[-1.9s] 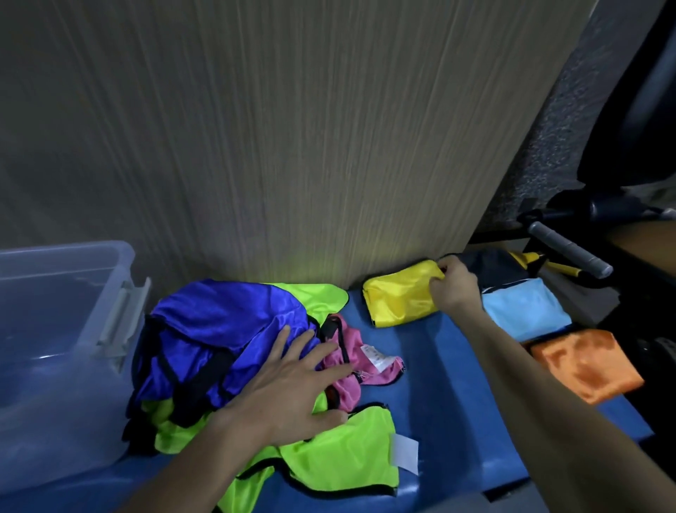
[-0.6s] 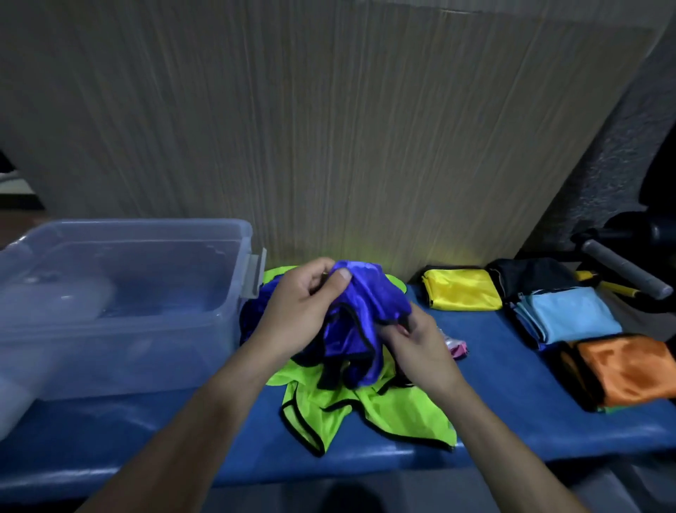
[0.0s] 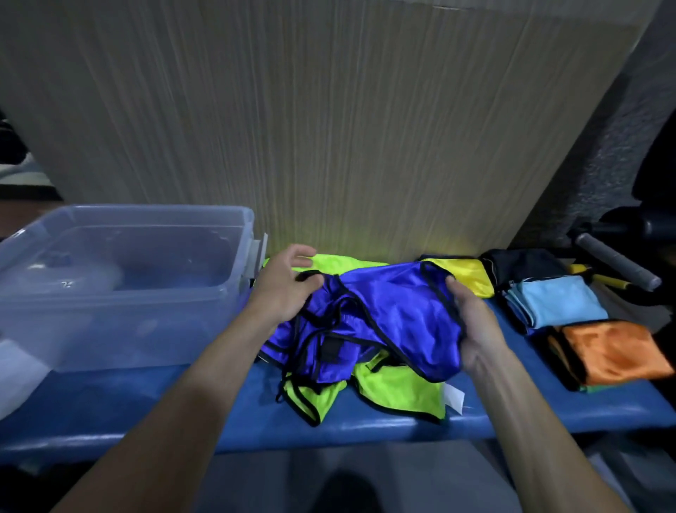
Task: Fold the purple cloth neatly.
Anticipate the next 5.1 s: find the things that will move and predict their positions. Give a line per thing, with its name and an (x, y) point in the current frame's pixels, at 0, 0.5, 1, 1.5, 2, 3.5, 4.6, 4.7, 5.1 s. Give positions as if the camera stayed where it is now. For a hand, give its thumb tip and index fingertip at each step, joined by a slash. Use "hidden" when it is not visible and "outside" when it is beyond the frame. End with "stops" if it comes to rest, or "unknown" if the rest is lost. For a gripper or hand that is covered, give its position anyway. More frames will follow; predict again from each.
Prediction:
purple cloth with black trim: (370, 319) (348, 322) (379, 321) (392, 348) (402, 321) (427, 280) (410, 344) (388, 364) (328, 416)
left hand: (322, 279)/(319, 258) (324, 313)/(325, 300) (304, 243)/(323, 237) (388, 318)/(409, 300) (397, 336)/(387, 340) (285, 264)/(290, 282) (319, 302)/(319, 301) (318, 270)/(315, 265) (321, 216)/(339, 184)
right hand: (439, 276)/(432, 280) (405, 354)/(404, 328) (461, 292)/(452, 299) (482, 281)/(478, 292) (517, 266)/(508, 266) (510, 45)/(508, 52) (434, 218)/(454, 204) (400, 238)/(423, 205) (332, 221)/(349, 172)

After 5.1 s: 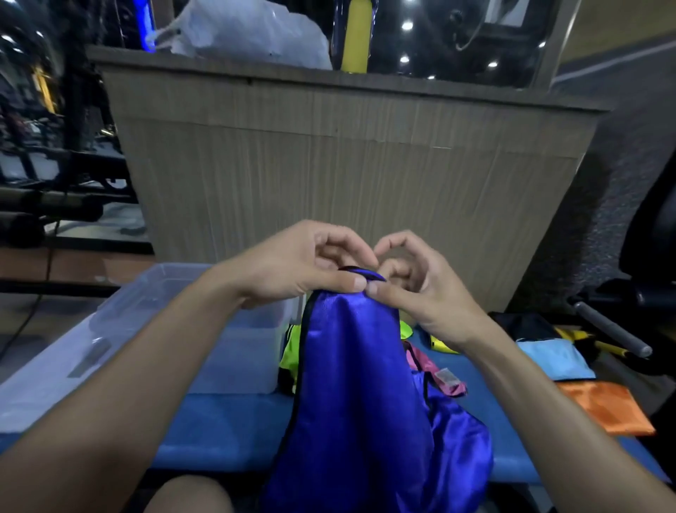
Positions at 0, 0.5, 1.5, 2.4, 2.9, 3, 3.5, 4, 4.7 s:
purple cloth with black trim: (359, 407) (351, 406) (350, 387) (395, 394) (403, 410) (402, 402) (383, 400) (371, 395) (380, 398)
left hand: (361, 286)/(370, 269) (366, 257)/(367, 231) (341, 307)/(348, 300) (369, 411)/(336, 426) (406, 390)/(417, 380) (386, 378)/(389, 371) (347, 318)/(344, 324) (334, 325)/(347, 320) (342, 379)/(327, 386)
right hand: (366, 288)/(375, 262) (374, 271)/(380, 261) (413, 210)/(416, 219) (403, 212)/(391, 209) (394, 225)/(381, 227) (398, 222)/(386, 224) (389, 223)/(377, 226) (386, 213)/(372, 217) (414, 204)/(403, 208)

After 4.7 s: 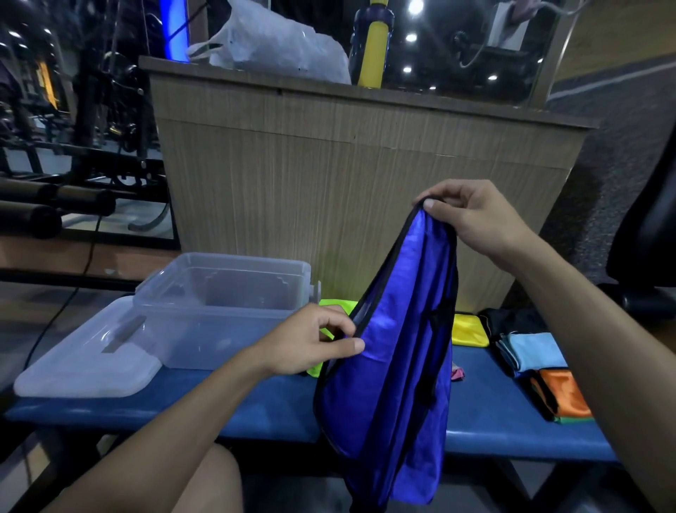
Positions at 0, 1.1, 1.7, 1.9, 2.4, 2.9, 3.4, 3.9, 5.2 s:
purple cloth with black trim: (396, 360) (346, 345) (375, 358) (380, 355) (379, 403) (373, 413) (398, 373) (421, 372) (436, 361)
left hand: (364, 344)/(351, 351) (256, 198)/(259, 209) (273, 234)/(278, 226) (286, 243)/(291, 245) (376, 296)/(376, 290) (381, 293)/(385, 289) (339, 257)/(351, 255) (398, 349)/(399, 316) (359, 247)/(349, 243)
right hand: (427, 202)/(417, 205) (527, 276)/(518, 284) (509, 270)/(509, 274) (511, 273)/(507, 274) (398, 297)/(397, 304) (382, 299)/(393, 318) (440, 263)/(430, 261) (433, 239)/(422, 240) (475, 243)/(462, 236)

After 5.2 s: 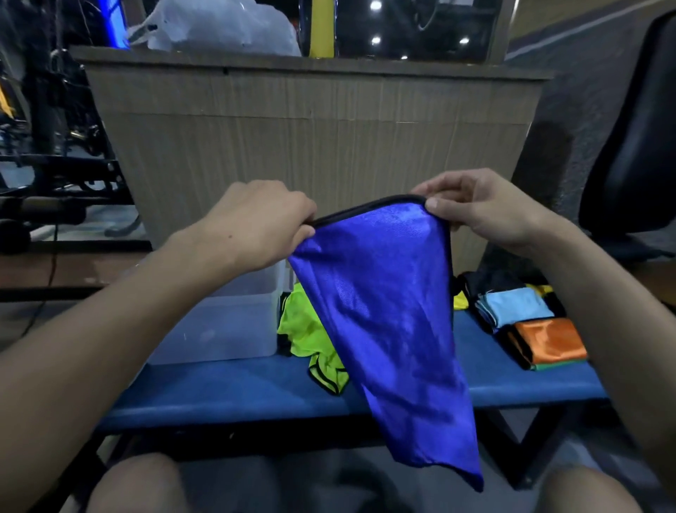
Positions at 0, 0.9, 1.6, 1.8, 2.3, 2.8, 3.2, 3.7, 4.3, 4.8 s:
purple cloth with black trim: (399, 323) (439, 340) (349, 325) (356, 335) (386, 337) (387, 335) (379, 337) (376, 328) stops
left hand: (312, 220)/(304, 218) (418, 224)/(427, 220) (298, 273)/(300, 277) (315, 289)/(319, 290) (345, 315)/(339, 298) (418, 351)/(423, 346) (484, 373)/(485, 361) (505, 336)/(508, 331) (491, 332)/(501, 337) (508, 317)/(517, 324)
right hand: (428, 203)/(415, 198) (522, 263)/(520, 265) (319, 262)/(312, 261) (308, 276)/(304, 276) (404, 309)/(398, 302) (534, 344)/(545, 359) (517, 366)/(546, 379) (504, 352)/(510, 352) (519, 363)/(517, 351) (537, 355)/(522, 335)

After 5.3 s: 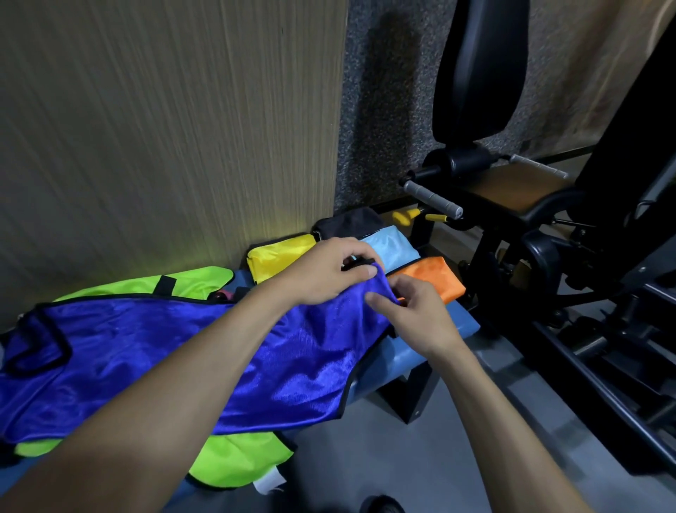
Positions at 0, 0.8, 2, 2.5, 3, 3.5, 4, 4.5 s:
purple cloth with black trim: (174, 360) (193, 363) (208, 383) (202, 379) (145, 383) (175, 370) (154, 362) (154, 380)
left hand: (373, 269)/(380, 271) (286, 365)/(289, 323) (55, 389)/(83, 344) (169, 374)/(177, 334) (25, 299)/(74, 315) (92, 331)/(75, 314) (71, 310)/(73, 291) (191, 354)/(191, 309)
right hand: (367, 293)/(372, 299) (389, 277)/(393, 295) (301, 251)/(314, 271) (283, 256)/(293, 274) (57, 309)/(73, 319) (138, 402)/(155, 380) (78, 456)/(102, 425) (230, 336)/(251, 356)

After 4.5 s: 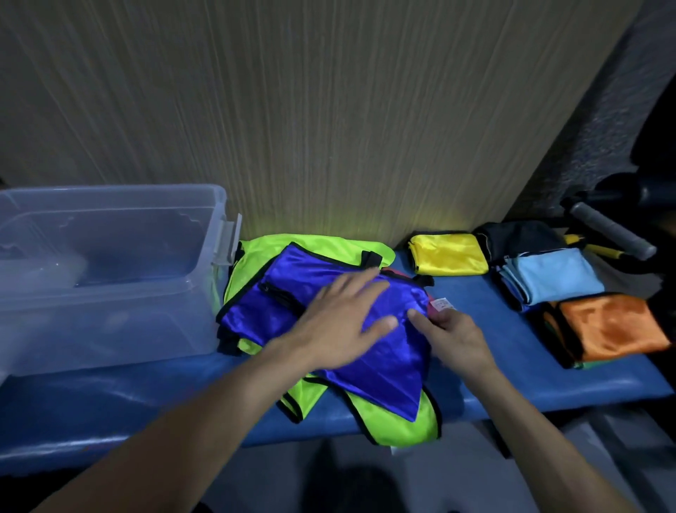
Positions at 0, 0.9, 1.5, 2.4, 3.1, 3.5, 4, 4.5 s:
purple cloth with black trim: (343, 328) (357, 332) (357, 338) (358, 334) (356, 334) (358, 326) (360, 328) (356, 323)
left hand: (391, 317)/(387, 277) (376, 341)/(375, 298) (380, 315)/(376, 294) (439, 273)/(437, 274) (381, 298)/(380, 268) (302, 263)/(286, 263) (304, 259)/(281, 267) (300, 241)/(293, 237)
right hand: (409, 311)/(420, 336) (415, 293)/(422, 314) (413, 300)/(427, 309) (407, 305)/(412, 300) (426, 285)/(430, 301) (423, 289)/(427, 299) (424, 292)/(427, 303) (418, 290)/(429, 310)

